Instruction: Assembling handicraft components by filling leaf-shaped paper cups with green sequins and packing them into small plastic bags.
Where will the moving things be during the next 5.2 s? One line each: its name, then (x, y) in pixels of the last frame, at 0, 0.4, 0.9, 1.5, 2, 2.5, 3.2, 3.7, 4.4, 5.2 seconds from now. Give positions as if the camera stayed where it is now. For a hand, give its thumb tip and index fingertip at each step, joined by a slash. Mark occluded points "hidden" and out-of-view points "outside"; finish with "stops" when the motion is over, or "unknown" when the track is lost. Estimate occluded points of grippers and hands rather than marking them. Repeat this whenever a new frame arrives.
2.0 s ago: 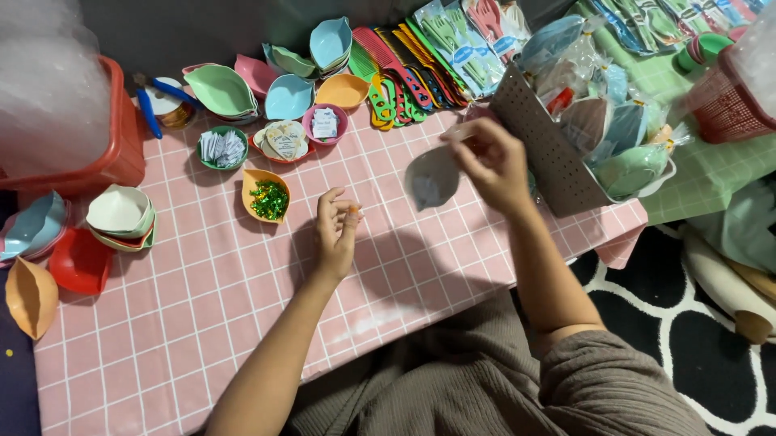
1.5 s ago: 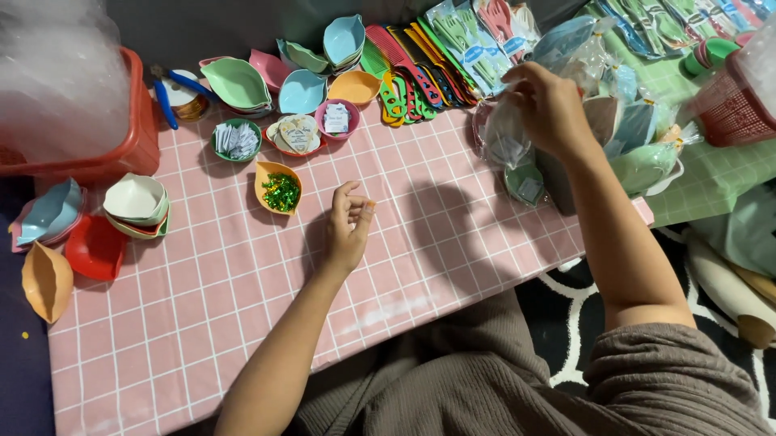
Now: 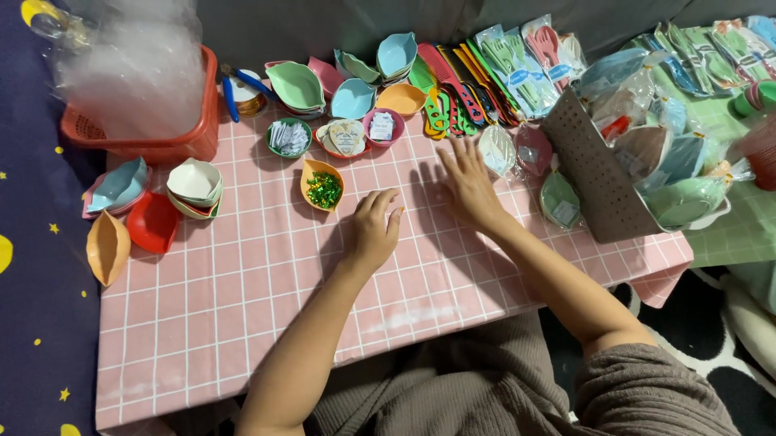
small clear plastic bag: hidden hidden hidden hidden (160, 73) (393, 200) (402, 243) (411, 259) (424, 263) (411, 263)
orange leaf-shaped dish: (108, 248) (108, 248) (108, 248) (108, 248) (108, 248) (108, 248) (108, 248) (108, 248) (108, 248) (93, 219)
left hand: (400, 208)/(398, 192) (380, 193)/(382, 186) (163, 96)/(80, 74) (119, 116)/(58, 102) (152, 109)/(90, 84) (345, 200)/(325, 160) (379, 219)/(372, 205) (391, 226)/(389, 219) (387, 228)/(382, 235) (108, 222)/(98, 223)
right hand: (442, 188)/(437, 151) (390, 210)/(397, 171) (394, 211)/(396, 173) (396, 213)/(395, 176) (396, 212)/(395, 175) (419, 175)/(407, 217) (393, 218)/(388, 208) (392, 220)/(391, 211) (401, 218)/(408, 228) (396, 214)/(407, 229)

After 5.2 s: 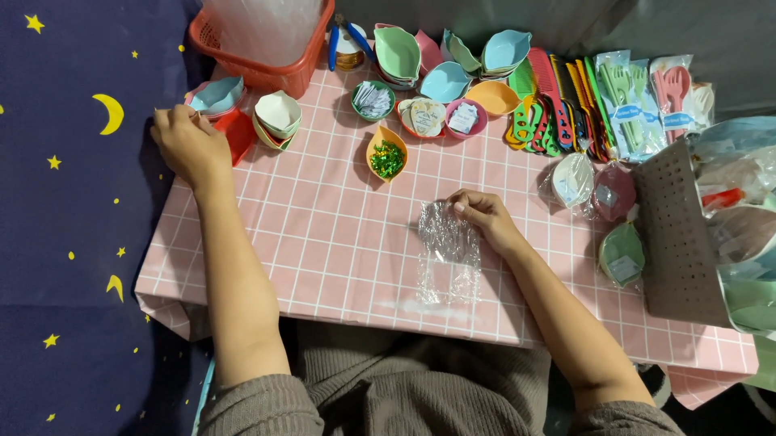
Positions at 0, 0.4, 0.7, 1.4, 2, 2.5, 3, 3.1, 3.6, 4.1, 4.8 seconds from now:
small clear plastic bag: (447, 254) (448, 254) (449, 255) (446, 254) (444, 259) (445, 261) (442, 261) (442, 261) (455, 265) (440, 262) (473, 261)
orange leaf-shaped dish: (191, 111) (190, 94) (277, 77) (396, 133) (421, 178) (432, 178) (429, 187) (427, 187) (421, 190) (421, 184) (436, 211)
left hand: (201, 121)/(193, 119) (213, 110)/(208, 100) (301, 102)/(308, 111) (392, 162)/(404, 160) (428, 215)/(403, 191) (422, 192)/(421, 194) (414, 207)/(420, 173) (409, 204)/(415, 154) (401, 201)/(416, 158) (405, 199)/(418, 150) (419, 218)/(435, 172)
right hand: (451, 202)/(456, 221) (450, 205)/(455, 222) (452, 206)/(458, 223) (449, 213)/(454, 223) (447, 217)/(449, 224) (445, 226)/(449, 225) (445, 225)/(449, 221) (445, 224)/(449, 218) (445, 223)/(451, 216) (444, 226)/(452, 220) (453, 207)/(457, 201)

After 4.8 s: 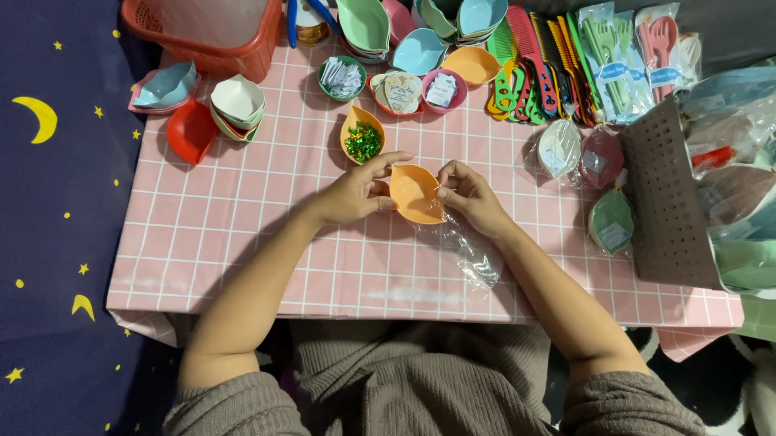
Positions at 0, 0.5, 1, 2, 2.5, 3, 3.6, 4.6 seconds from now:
small clear plastic bag: (458, 242) (443, 228) (428, 227) (422, 223) (422, 221) (422, 220) (420, 219) (417, 225)
orange leaf-shaped dish: (416, 194) (433, 165) (430, 167) (421, 163) (419, 158) (418, 159) (414, 159) (418, 193)
small white paper label: hidden hidden hidden hidden (452, 80) (476, 73) (411, 156) (416, 191)
left hand: (399, 204)/(411, 153) (415, 194)/(408, 152) (413, 186)/(418, 165) (408, 179)/(410, 168) stops
right hand: (434, 188)/(438, 181) (450, 171)/(459, 155) (433, 180)/(446, 147) (448, 91)/(453, 83) (459, 79)/(458, 64) (462, 77)/(459, 70) (413, 124)/(401, 117) (421, 187)/(414, 145)

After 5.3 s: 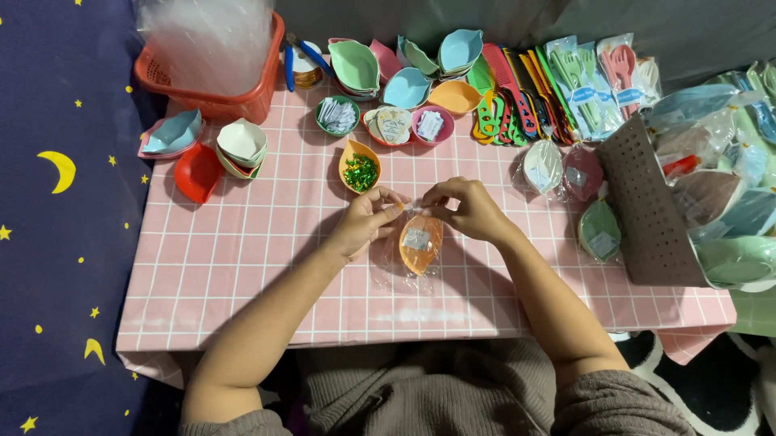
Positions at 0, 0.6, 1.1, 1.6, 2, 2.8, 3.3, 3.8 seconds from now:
small clear plastic bag: (413, 248) (404, 243) (400, 239) (399, 225) (397, 235) (400, 247) stops
orange leaf-shaped dish: (420, 243) (401, 252) (401, 245) (399, 227) (397, 236) (400, 249) stops
small white paper label: (417, 240) (400, 249) (399, 243) (398, 225) (395, 236) (401, 249) stops
left hand: (405, 204)/(400, 201) (404, 200)/(398, 181) (404, 207)/(404, 186) (387, 194)/(389, 183) (409, 204)/(404, 195) (406, 206)/(406, 204) (405, 202)/(407, 207) (392, 193)/(387, 182)
right hand: (420, 214)/(421, 205) (420, 208)/(420, 205) (419, 205)/(419, 190) (413, 196)/(408, 197) (414, 197)/(405, 205) (410, 209)/(401, 211) (407, 210)/(404, 213) (410, 211)/(404, 218)

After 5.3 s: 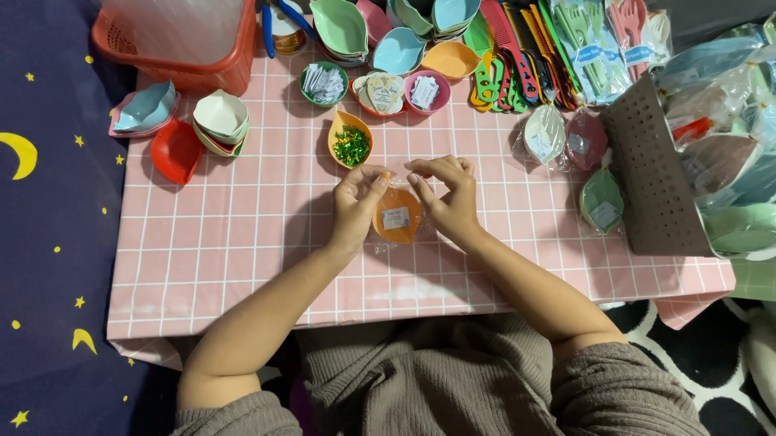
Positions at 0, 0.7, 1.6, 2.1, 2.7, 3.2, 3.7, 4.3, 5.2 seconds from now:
right hand: (407, 177)/(406, 168) (408, 176)/(404, 173) (399, 183)/(395, 176) (399, 183)/(396, 179) (399, 185)/(399, 185) (404, 183)/(401, 180) (406, 180)/(403, 178) (401, 185)/(398, 182) (400, 186)/(396, 182)

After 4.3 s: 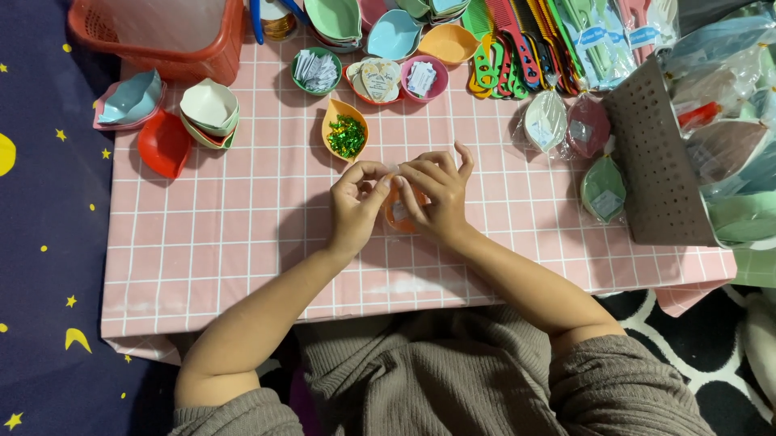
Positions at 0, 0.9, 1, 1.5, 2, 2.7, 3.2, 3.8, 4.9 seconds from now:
small clear plastic bag: (399, 207) (393, 210) (394, 210) (400, 205) (412, 196) (437, 178) (444, 174) (447, 176) (431, 186)
orange leaf-shaped dish: (399, 208) (393, 212) (394, 212) (400, 208) (409, 200) (437, 173) (444, 169) (447, 171) (429, 183)
small white paper label: (399, 211) (392, 215) (392, 215) (406, 203) (418, 192) hidden hidden hidden hidden
left hand: (392, 177)/(390, 177) (391, 173)/(384, 176) (392, 175)/(387, 176) (387, 176)/(383, 155) (389, 174)/(391, 168) (338, 152)/(342, 149) (333, 126)/(335, 123) (332, 132)/(333, 131) (415, 149)/(421, 145)
right hand: (396, 176)/(394, 173) (396, 177)/(391, 173) (396, 178)/(390, 172) (393, 183)/(386, 174) (393, 181)/(389, 177) (432, 147)/(422, 150) (436, 144)/(428, 148) (437, 146)/(431, 149) (426, 159)/(420, 148)

